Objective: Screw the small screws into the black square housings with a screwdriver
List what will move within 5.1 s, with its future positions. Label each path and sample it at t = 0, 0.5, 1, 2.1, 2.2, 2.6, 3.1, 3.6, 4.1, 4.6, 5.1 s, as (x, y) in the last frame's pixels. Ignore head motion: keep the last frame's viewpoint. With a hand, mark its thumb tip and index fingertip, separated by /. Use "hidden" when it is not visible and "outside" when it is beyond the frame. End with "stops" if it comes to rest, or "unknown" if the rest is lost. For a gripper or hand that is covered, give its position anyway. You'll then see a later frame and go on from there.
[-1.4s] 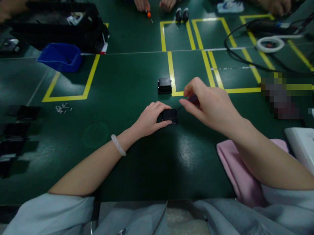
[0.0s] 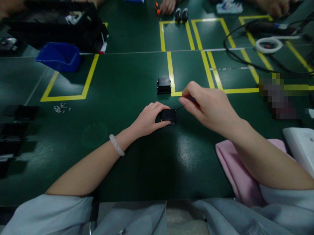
right hand: (182, 101)/(183, 98) (183, 101)/(184, 96) (184, 100)/(183, 94) (181, 102)/(183, 97) (184, 100)/(183, 95) (183, 101)/(183, 96) (185, 99)/(184, 93) (186, 98)/(183, 91) (185, 99)/(183, 92) (182, 101)/(183, 96) (182, 100)/(182, 97)

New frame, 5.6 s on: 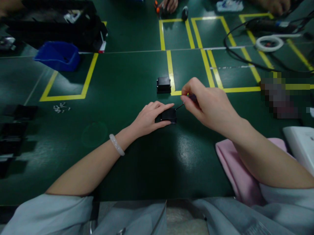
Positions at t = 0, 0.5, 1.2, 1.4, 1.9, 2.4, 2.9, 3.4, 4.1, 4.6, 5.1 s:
left hand: (170, 122)/(174, 105) (167, 113)/(173, 105) stops

